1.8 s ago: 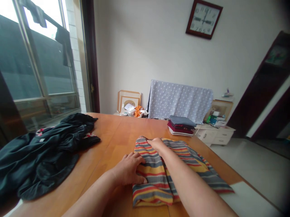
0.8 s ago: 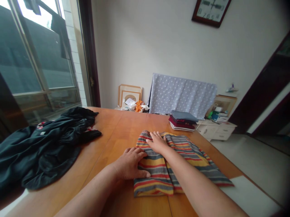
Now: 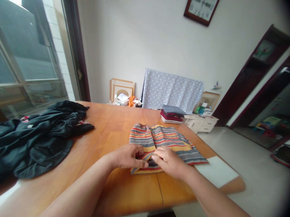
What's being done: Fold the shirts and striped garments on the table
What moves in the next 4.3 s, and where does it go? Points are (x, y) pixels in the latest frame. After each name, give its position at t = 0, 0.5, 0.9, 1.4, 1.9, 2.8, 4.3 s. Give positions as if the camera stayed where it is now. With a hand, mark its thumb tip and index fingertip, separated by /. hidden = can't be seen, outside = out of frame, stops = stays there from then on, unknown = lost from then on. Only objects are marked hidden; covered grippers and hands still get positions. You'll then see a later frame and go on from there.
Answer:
multicolored striped garment: (162, 145) (162, 145) (161, 146) (161, 148) (167, 149) (168, 149) (168, 145)
left hand: (145, 166)/(141, 160) (138, 162)/(139, 160) (139, 172)/(139, 162) (137, 166)/(137, 164) (138, 171)/(137, 166) (146, 158)/(143, 162) (165, 167)/(163, 154)
right hand: (154, 157)/(154, 162) (154, 161)/(151, 158) (162, 162)/(155, 158) (166, 166)/(157, 159) (163, 163)/(158, 159) (164, 164)/(165, 168) (175, 155)/(172, 157)

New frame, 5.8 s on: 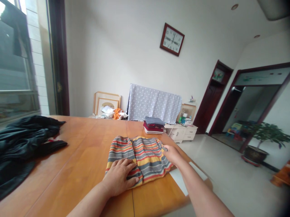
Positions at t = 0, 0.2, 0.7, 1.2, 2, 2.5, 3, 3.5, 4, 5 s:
multicolored striped garment: (140, 157) (136, 157) (134, 159) (135, 159) (134, 159) (135, 159) (136, 159) (134, 160) (132, 160) (134, 158)

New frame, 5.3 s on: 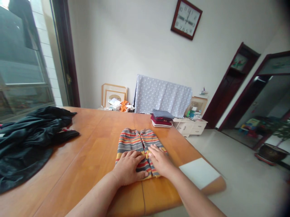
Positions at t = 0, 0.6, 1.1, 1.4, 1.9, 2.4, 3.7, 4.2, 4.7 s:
multicolored striped garment: (142, 150) (142, 152) (142, 150) (142, 151) (142, 151) (142, 152) (141, 151) (129, 153) (126, 153)
left hand: (147, 174)/(147, 158) (148, 179)/(147, 158) (153, 177)/(155, 170) (155, 185)/(161, 168) (157, 184)/(159, 162) (157, 185)/(158, 181) (147, 163)/(148, 164) (119, 138)/(125, 140) (123, 138)/(126, 141)
right hand: (150, 155)/(147, 148) (171, 152)/(169, 151) (170, 163)/(168, 161) (171, 159)/(168, 158) (163, 174)/(162, 163) (177, 171)/(173, 171) (166, 158)/(168, 158) (121, 178)/(117, 176) (126, 167)/(122, 165)

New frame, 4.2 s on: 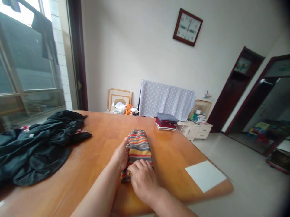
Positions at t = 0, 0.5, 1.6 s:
left hand: (129, 139)/(135, 141) (133, 139)/(136, 141) (130, 149)/(129, 144)
right hand: (133, 175)/(129, 173) (137, 165)/(133, 163) (143, 181)/(142, 168)

